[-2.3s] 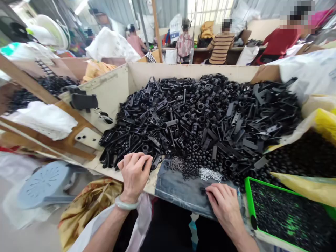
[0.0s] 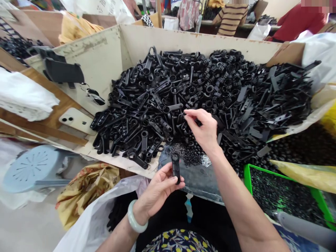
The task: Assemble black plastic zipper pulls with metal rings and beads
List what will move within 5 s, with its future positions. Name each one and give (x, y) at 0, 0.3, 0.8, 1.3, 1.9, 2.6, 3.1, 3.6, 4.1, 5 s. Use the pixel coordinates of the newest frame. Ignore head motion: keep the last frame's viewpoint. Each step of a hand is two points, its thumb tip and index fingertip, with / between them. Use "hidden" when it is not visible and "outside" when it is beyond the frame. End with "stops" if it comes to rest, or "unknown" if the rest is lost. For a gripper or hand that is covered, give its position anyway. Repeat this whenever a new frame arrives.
black plastic zipper pull: (176, 168) (175, 171) (170, 176) (184, 186) (185, 185) (184, 170) (165, 165) (176, 165) (180, 170) (178, 170)
flat black plastic cover strip: hidden hidden hidden (203, 167) (203, 167) (210, 170) hidden hidden hidden hidden
left hand: (179, 179)/(179, 164) (179, 182)/(178, 163) (175, 172)/(175, 173) (191, 192)/(190, 184) (194, 190)/(188, 190) (184, 172)/(189, 170) (171, 164)/(172, 164) (179, 164)/(177, 167) (178, 170)/(183, 165) (178, 171)/(179, 170)
right hand: (188, 118)/(185, 114) (233, 127)/(232, 123) (204, 166)/(200, 162) (192, 187)/(187, 177) (192, 187)/(188, 178) (210, 172)/(211, 175) (193, 173)/(192, 174) (191, 168)/(191, 172) (194, 175)/(193, 175) (194, 176)/(191, 176)

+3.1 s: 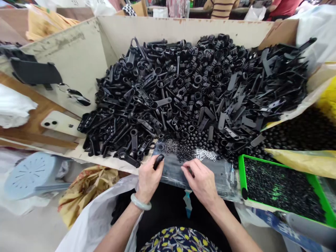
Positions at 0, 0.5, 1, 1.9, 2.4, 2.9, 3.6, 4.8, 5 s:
black plastic zipper pull: (158, 162) (170, 161) (173, 165) (172, 166) (177, 173) (178, 175) (178, 174) (180, 175) (181, 174)
left hand: (164, 160)/(165, 159) (172, 160)/(170, 162) (172, 165)/(176, 160) (172, 166)/(173, 165) (186, 173)/(186, 178) (186, 176)/(180, 184) (192, 178)/(188, 180) (193, 176)/(190, 180) (194, 175)/(191, 180)
right hand: (185, 167)/(185, 169) (184, 163)/(185, 166) (187, 169)/(187, 169) (187, 170)/(185, 171) (193, 174)/(189, 173) (192, 178)/(187, 177) (193, 180)/(188, 178) (195, 181)/(191, 177) (196, 180)/(193, 176)

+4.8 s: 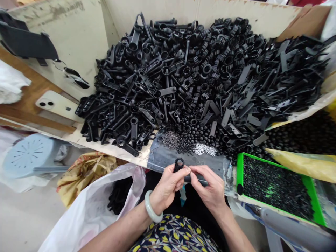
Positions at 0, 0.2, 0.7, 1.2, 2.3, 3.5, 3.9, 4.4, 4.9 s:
black plastic zipper pull: (178, 167) (180, 166) (183, 178) (183, 179) (184, 179) (183, 176) (183, 176) (181, 172) (182, 176)
left hand: (192, 169)/(188, 172) (193, 168)/(189, 173) (185, 168)/(192, 173) (186, 173)/(188, 171) (186, 172)/(188, 183) (185, 170)/(190, 179) (185, 169)/(190, 180) (185, 169)/(188, 179) (185, 173)/(189, 178)
right hand: (193, 174)/(189, 170) (194, 172)/(191, 169) (193, 178)/(190, 174) (191, 178)/(187, 175) (192, 179)/(186, 172) (190, 175)/(187, 171) (190, 173)/(190, 175) (189, 173)/(185, 177) (195, 187)/(184, 178)

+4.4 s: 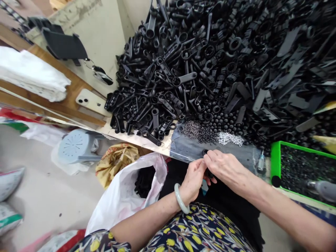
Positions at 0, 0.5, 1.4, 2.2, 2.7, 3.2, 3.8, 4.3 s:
black plastic zipper pull: (206, 161) (207, 165) (209, 165) (208, 171) (208, 166) stops
right hand: (214, 162)/(210, 167) (222, 176)/(208, 167) (215, 162)/(213, 163) (210, 160)/(210, 164) (217, 169)/(213, 173) (214, 169)/(213, 172) (212, 165)/(216, 166) (214, 164)/(216, 166)

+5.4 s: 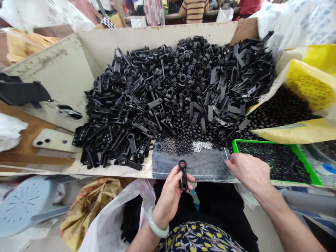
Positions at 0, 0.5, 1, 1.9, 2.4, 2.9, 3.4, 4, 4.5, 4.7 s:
small metal pick tool: (227, 156) (215, 165) (196, 173) (194, 174) (194, 174) (195, 174) hidden hidden (194, 174) (194, 174)
left hand: (184, 171)/(187, 168) (190, 174)/(186, 168) (194, 175)/(193, 174) (194, 176)/(193, 175) (192, 175)/(192, 178) (193, 174)/(194, 176) (192, 175)/(193, 179) stops
right hand: (230, 160)/(234, 169) (221, 170)/(215, 164) (203, 175)/(193, 173) (197, 175)/(193, 175) (198, 175)/(193, 175) (198, 174)/(194, 174) (201, 175)/(196, 174) (203, 171)/(200, 175) stops

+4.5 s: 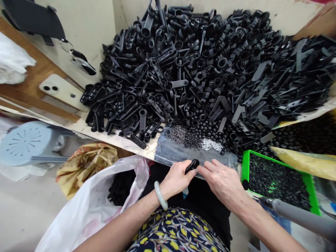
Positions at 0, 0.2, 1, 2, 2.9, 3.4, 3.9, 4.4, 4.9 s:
black plastic zipper pull: (192, 167) (192, 166) (192, 167) (191, 167) (191, 165) (193, 166) (191, 165) (186, 158) (192, 171)
small metal pick tool: (196, 170) (197, 170) hidden hidden hidden hidden hidden hidden (236, 158)
left hand: (195, 171)/(193, 175) (195, 171)/(193, 175) (195, 171)/(194, 175) (195, 172)/(195, 174) (195, 168)/(193, 174) (200, 170)/(195, 171) (200, 167)/(195, 167) (195, 156)/(191, 155) (193, 165)/(200, 164)
right hand: (206, 170)/(203, 175) (206, 170)/(203, 174) (207, 173)/(202, 175) (205, 173)/(202, 174) (202, 173)/(200, 175) (200, 178)/(197, 173) (201, 181)/(193, 177) (217, 186)/(209, 177) (235, 166)/(231, 166)

